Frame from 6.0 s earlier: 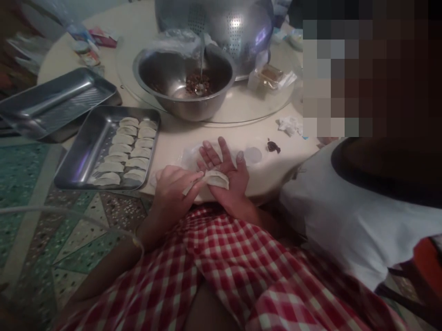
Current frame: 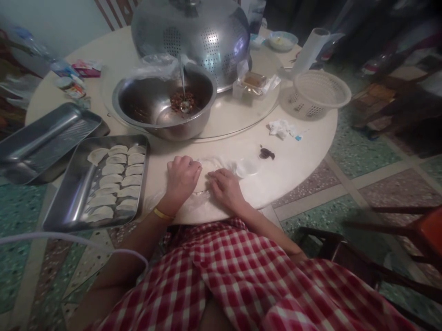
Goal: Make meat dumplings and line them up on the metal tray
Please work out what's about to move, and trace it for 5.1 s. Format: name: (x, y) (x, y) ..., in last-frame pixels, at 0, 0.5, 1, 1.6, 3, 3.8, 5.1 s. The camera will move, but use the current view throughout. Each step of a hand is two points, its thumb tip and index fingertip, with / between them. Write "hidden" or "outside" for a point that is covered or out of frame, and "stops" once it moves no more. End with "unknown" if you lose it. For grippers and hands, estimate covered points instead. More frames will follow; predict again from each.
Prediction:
round dumpling wrapper: (202, 179) (202, 179) (202, 179) (202, 179) (200, 180) (181, 176) (173, 157)
left hand: (200, 168)/(199, 169) (199, 175)/(197, 177) (198, 173)/(197, 175) (198, 172)/(197, 174) (191, 179)/(195, 174) (149, 152)/(175, 155) (149, 145)/(162, 127)
right hand: (211, 179)/(205, 176) (213, 178)/(207, 173) (207, 173)/(200, 172) (206, 174)/(199, 175) (203, 176)/(200, 177) (159, 167)/(164, 173) (175, 77)/(177, 81)

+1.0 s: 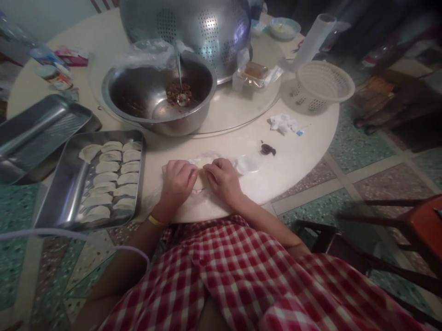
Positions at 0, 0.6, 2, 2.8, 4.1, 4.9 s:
round dumpling wrapper: (200, 179) (200, 179) (199, 177) (179, 176) (170, 154) (171, 155)
left hand: (197, 171)/(196, 173) (198, 169)/(196, 172) (190, 177)/(194, 172) (145, 149)/(173, 152) (145, 142)/(158, 123) (146, 144)/(163, 126)
right hand: (206, 171)/(199, 170) (205, 171)/(199, 172) (203, 174)/(200, 175) (157, 167)/(162, 174) (171, 67)/(173, 72) (167, 72)/(170, 78)

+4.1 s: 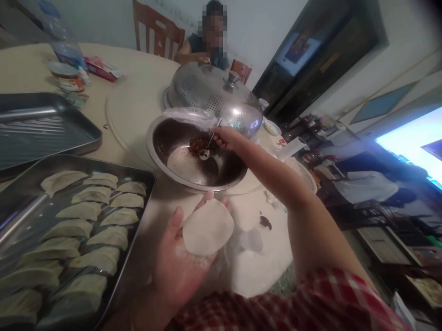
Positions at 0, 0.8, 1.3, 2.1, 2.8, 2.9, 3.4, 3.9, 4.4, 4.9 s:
metal spoon: (209, 145) (211, 144) (205, 145) (210, 145) (203, 148) (203, 142) (194, 144) (196, 146) (189, 150) (199, 154)
left hand: (185, 208)/(212, 194) (184, 209)/(214, 198) (182, 211)/(215, 201) stops
right hand: (210, 130)/(213, 136) (212, 138)/(209, 140) (208, 142)/(206, 147) (223, 132)/(223, 133) (206, 139)/(206, 142) (205, 133)/(204, 137) (200, 135)/(195, 139) (201, 136)/(200, 142) (193, 151)/(189, 155) (206, 144)/(204, 150)

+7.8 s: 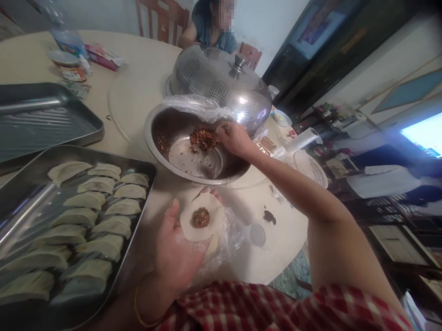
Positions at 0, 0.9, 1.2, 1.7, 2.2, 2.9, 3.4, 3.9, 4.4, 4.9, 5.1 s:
metal spoon: hidden (200, 142) (187, 147) (179, 134) (199, 140) (184, 126) (228, 222) (235, 230) (242, 218) (245, 240) (238, 237)
scoop of minced meat filling: (200, 218) (199, 218) (199, 219) (198, 219) (198, 218) (195, 214) (197, 208) (201, 209) stops

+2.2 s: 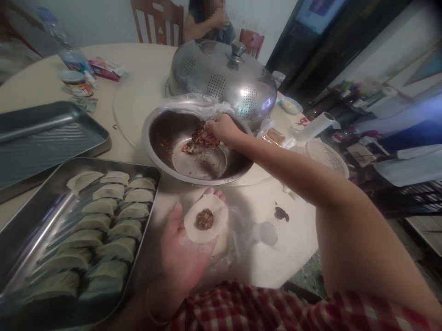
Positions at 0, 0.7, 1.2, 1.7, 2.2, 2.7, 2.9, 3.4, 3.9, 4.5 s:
metal spoon: (200, 140) (181, 127) (228, 226) (235, 234) (244, 220) (247, 245) (240, 240) (247, 253) (239, 231) (237, 231)
scoop of minced meat filling: (204, 219) (201, 216) (201, 211) (206, 213) (209, 214) stops
left hand: (181, 204)/(209, 194) (179, 203)/(204, 191) (177, 200)/(205, 186) (184, 201)/(208, 188) (186, 200)/(214, 186) (185, 198)/(214, 187) stops
right hand: (205, 126)/(203, 130) (212, 114)/(208, 117) (263, 263)/(246, 265) (277, 264)/(256, 264) (287, 244)/(270, 241) (284, 280)/(268, 283) (274, 271)/(259, 271) (298, 289)/(293, 299) (277, 247)/(266, 245) (267, 254)/(255, 253)

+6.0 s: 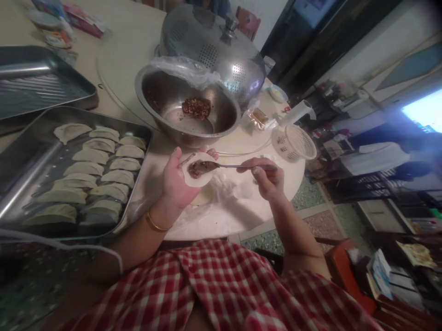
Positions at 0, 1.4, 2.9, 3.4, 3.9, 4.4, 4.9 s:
round dumpling wrapper: (198, 169) (196, 168) (212, 199) (223, 210) (214, 199) (213, 199) (215, 194)
metal spoon: (224, 166) (209, 104) (203, 120) stops
scoop of minced meat filling: (197, 169) (194, 168) (211, 198) (223, 209) (213, 198) (211, 197) (213, 193)
left hand: (180, 147)/(204, 146) (180, 150)/(197, 146) (197, 174)/(219, 173) (208, 179)/(231, 179) (198, 171)/(220, 170) (194, 170)/(221, 170) (198, 170)/(223, 169)
right hand: (254, 169)/(246, 167) (218, 90)/(215, 97) (246, 187)/(242, 185) (233, 214)/(226, 189) (233, 221)/(230, 194) (248, 194)/(242, 183) (242, 208)/(240, 185)

